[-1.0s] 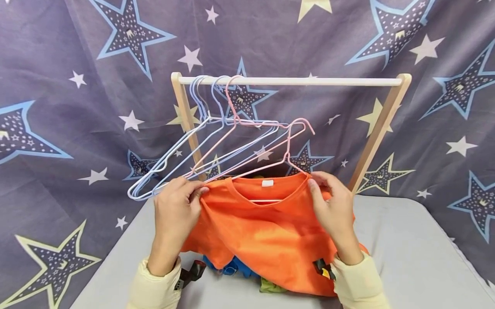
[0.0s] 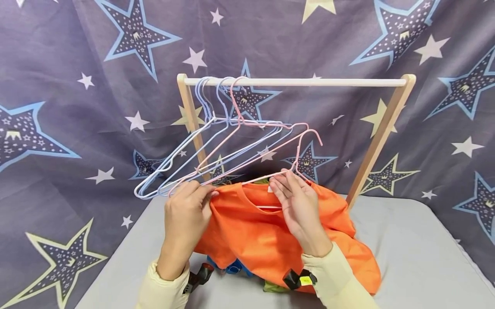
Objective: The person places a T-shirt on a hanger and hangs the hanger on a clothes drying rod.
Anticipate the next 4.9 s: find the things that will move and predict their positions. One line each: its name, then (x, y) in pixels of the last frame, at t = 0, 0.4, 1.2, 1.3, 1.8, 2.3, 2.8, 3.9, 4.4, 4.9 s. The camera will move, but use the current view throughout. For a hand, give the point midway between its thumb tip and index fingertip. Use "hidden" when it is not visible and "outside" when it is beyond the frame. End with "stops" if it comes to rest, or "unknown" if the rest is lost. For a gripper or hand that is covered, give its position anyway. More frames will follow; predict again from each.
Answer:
orange T-shirt: (275, 236) (275, 236) (275, 229) (279, 226) (301, 231) (309, 235) (358, 217) (377, 220) (373, 225) (371, 226)
pink hanger: (293, 170) (288, 169) (288, 153) (290, 151) (300, 142) (326, 133) (377, 119) (389, 121) (378, 134) (373, 137)
left hand: (209, 187) (208, 189) (217, 195) (214, 194) (189, 174) (193, 171) (192, 172) (195, 177) (201, 180) (203, 181)
right hand: (278, 171) (273, 168) (276, 151) (279, 150) (300, 137) (337, 125) (375, 114) (388, 126) (382, 137) (380, 140)

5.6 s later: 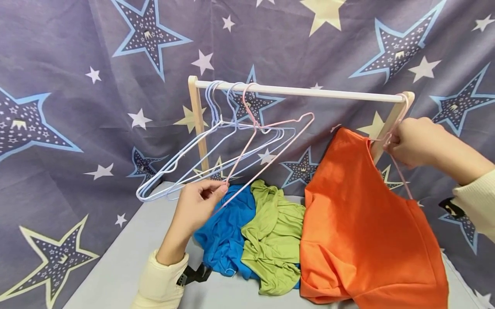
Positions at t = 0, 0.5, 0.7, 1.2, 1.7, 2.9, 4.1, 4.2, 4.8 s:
pink hanger: (259, 149) (261, 151) (263, 151) (264, 150) (265, 147) (263, 165) (264, 173) stops
left hand: (222, 186) (225, 186) (227, 187) (231, 186) (227, 186) (209, 195) (208, 200) stops
right hand: (382, 151) (375, 144) (369, 142) (344, 144) (314, 164) (285, 187) (271, 190) (273, 191) (292, 201)

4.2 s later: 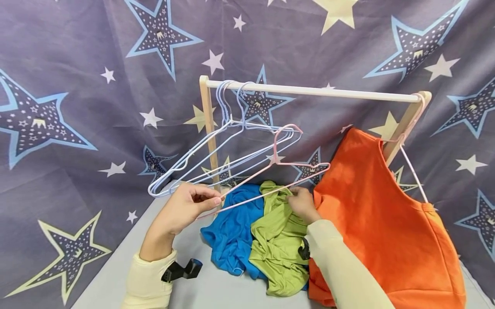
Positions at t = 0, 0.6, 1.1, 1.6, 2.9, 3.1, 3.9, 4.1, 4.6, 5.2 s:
left hand: (216, 199) (219, 200) (217, 200) (218, 201) (215, 202) (214, 201) (203, 203) (204, 204) (209, 202) (209, 198)
right hand: (281, 192) (301, 203) (302, 205) (292, 201) (301, 197) (300, 194) (308, 174) (308, 171) (299, 169) (298, 172)

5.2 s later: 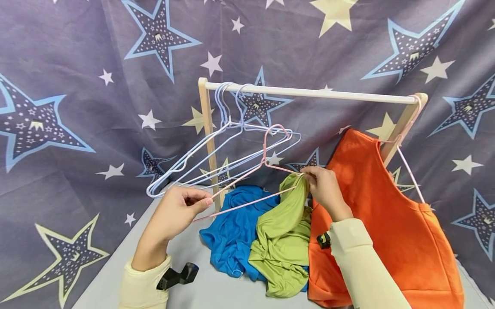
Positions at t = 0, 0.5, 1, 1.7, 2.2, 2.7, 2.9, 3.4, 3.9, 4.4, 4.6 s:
pink hanger: (263, 176) (265, 176) (268, 178) (272, 177) (276, 176) (277, 175) (280, 174) (283, 173) stops
left hand: (208, 200) (207, 200) (211, 201) (217, 201) (223, 202) (223, 199) (227, 195) (269, 222) (258, 215) (261, 216) (262, 221)
right hand: (296, 173) (292, 177) (288, 177) (282, 170) (276, 168) (276, 168) (279, 167) (283, 167) stops

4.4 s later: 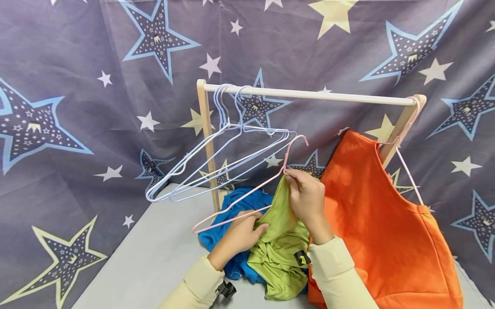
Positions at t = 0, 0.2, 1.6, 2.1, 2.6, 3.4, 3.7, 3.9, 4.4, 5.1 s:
pink hanger: (280, 179) (283, 179) (306, 176) (311, 173) (306, 179) (304, 183) (299, 185) (297, 186) (303, 183) (304, 182)
green T-shirt: (280, 237) (280, 237) (273, 234) (268, 232) (260, 230) (256, 234) (258, 236) (259, 236) (261, 236) (265, 230)
left hand: (260, 218) (261, 223) (243, 204) (234, 199) (225, 200) (218, 203) (227, 207) (232, 205) (222, 203) (224, 191)
right hand: (279, 171) (281, 171) (310, 180) (313, 180) (310, 182) (308, 187) (304, 187) (303, 187) (306, 184) (306, 182)

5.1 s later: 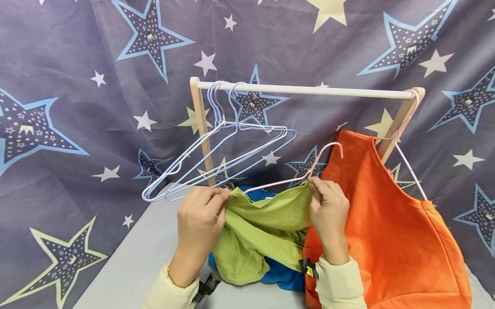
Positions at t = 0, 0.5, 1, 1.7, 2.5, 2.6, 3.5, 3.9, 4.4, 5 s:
pink hanger: (302, 179) (289, 181) (285, 182) (295, 180) (293, 180) (292, 180) (285, 182) (271, 187) (263, 191) (259, 191)
green T-shirt: (263, 228) (261, 229) (262, 231) (257, 226) (256, 226) (256, 226) (259, 234) (256, 235) (253, 235) (251, 236)
left hand: (220, 190) (224, 189) (232, 189) (220, 190) (212, 190) (211, 190) (232, 196) (230, 194) (237, 196) (238, 196)
right hand: (303, 179) (291, 182) (286, 183) (296, 181) (293, 181) (293, 182) (286, 184) (273, 188) (261, 192) (258, 195)

